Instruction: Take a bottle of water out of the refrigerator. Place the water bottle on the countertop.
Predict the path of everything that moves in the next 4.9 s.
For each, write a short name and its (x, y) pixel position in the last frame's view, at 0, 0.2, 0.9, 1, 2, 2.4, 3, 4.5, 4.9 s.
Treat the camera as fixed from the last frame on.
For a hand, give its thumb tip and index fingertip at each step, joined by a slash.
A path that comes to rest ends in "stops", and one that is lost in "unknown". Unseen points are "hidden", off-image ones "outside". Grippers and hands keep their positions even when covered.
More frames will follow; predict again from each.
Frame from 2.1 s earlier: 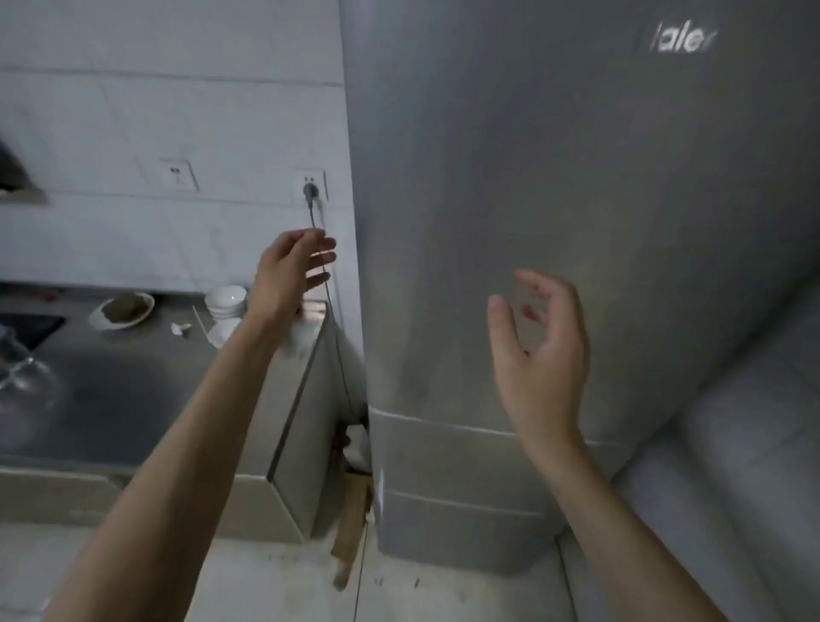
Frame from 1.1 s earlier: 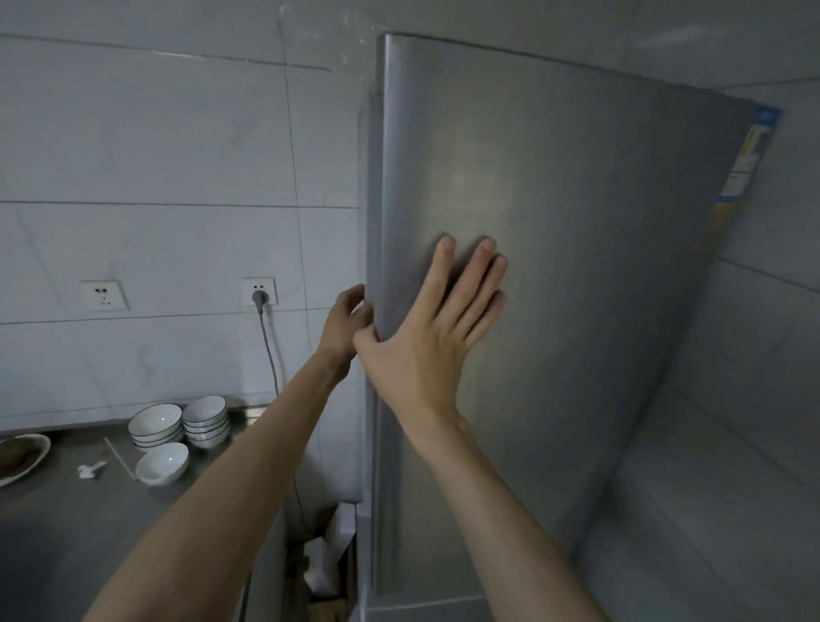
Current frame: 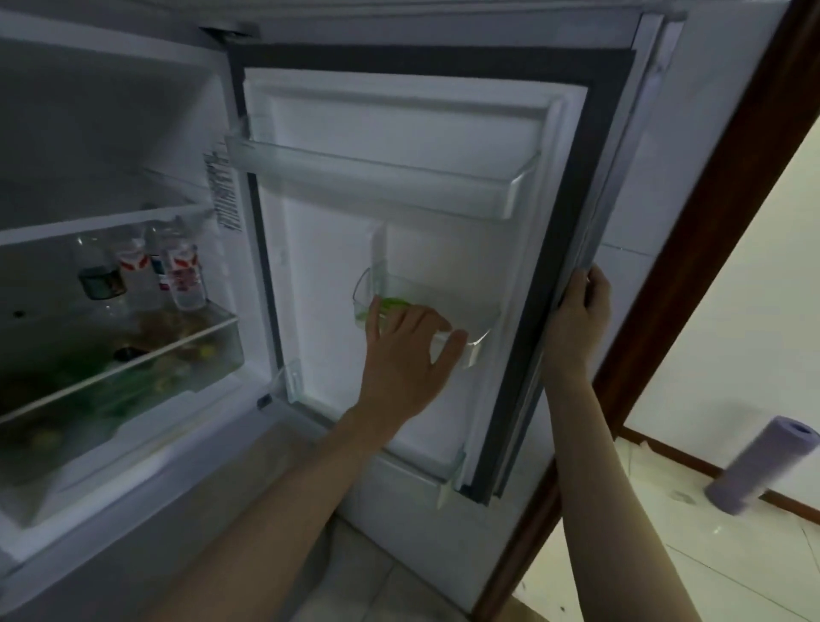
silver upper refrigerator door: (416, 263) (427, 251) (369, 271) (369, 271) (369, 271) (369, 271) hidden hidden hidden
water bottle with green label and white-green cap: (102, 277) (102, 277) (102, 277) (102, 277) (84, 309) (93, 482) outside hidden hidden
left hand: (457, 332)/(445, 336) (468, 326)/(456, 320) (131, 315)/(117, 315) (121, 290)/(95, 289) (122, 312)/(77, 301) (138, 462)/(83, 473) outside unknown
right hand: (579, 276)/(570, 271) (576, 279)/(570, 265) (263, 375)/(285, 376) (259, 373)/(282, 377) (277, 390)/(290, 399) (289, 555)/(300, 558) outside unknown

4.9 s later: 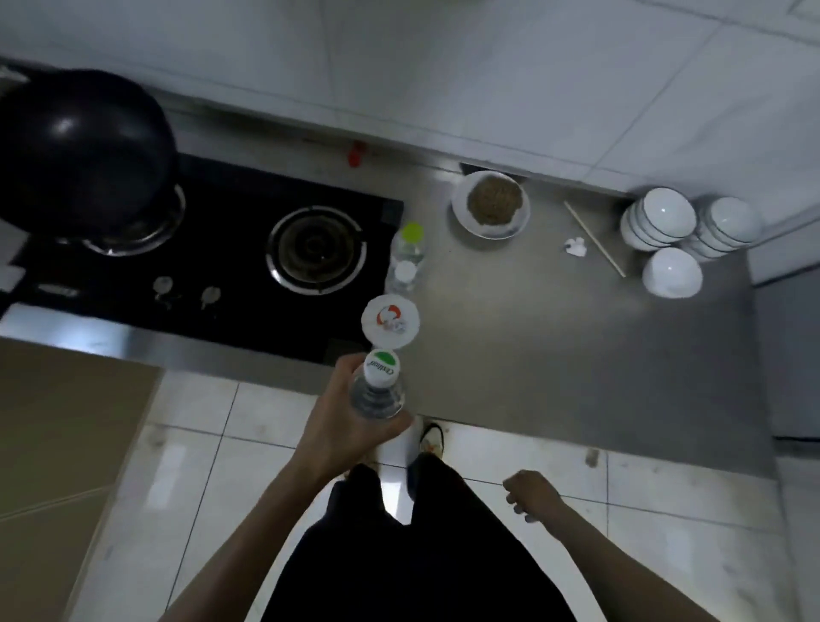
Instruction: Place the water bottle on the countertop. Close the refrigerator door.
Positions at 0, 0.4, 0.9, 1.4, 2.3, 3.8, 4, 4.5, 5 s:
water bottle with green label and white-green cap: (378, 390) (493, 304) (459, 271) (441, 274) stops
left hand: (410, 420)/(380, 367) (517, 327)/(497, 286) (474, 271)/(448, 259) (466, 276)/(433, 271) (400, 463)/(386, 461) outside outside outside outside
right hand: (515, 494)/(516, 498) (517, 455)/(516, 459) (529, 431)/(529, 436) (542, 448)/(541, 453) (535, 568)/(521, 574) outside outside outside outside

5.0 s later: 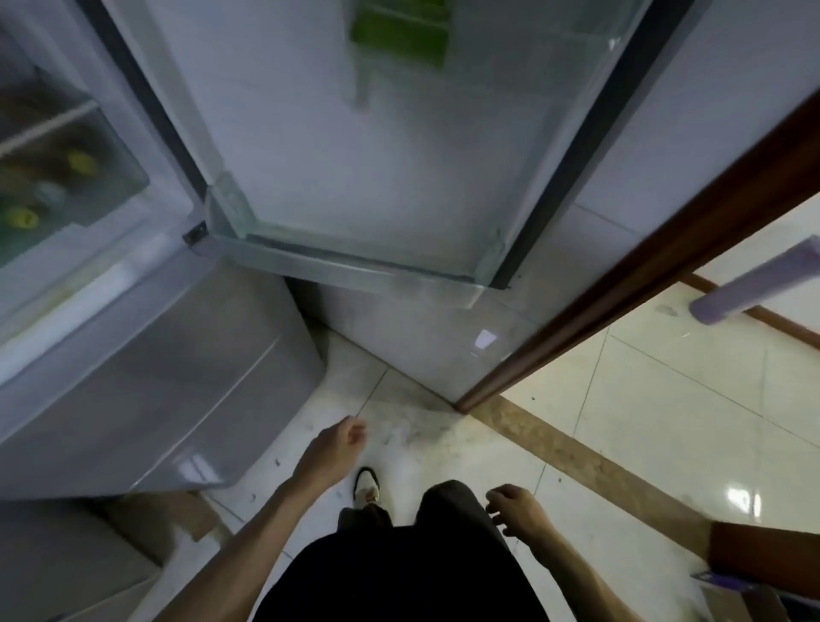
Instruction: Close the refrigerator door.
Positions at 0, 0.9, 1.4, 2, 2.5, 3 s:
silver upper refrigerator door: (397, 115) (260, 74) (55, 13) outside outside outside
left hand: (365, 433)/(366, 431) (436, 337)/(430, 340) outside unknown

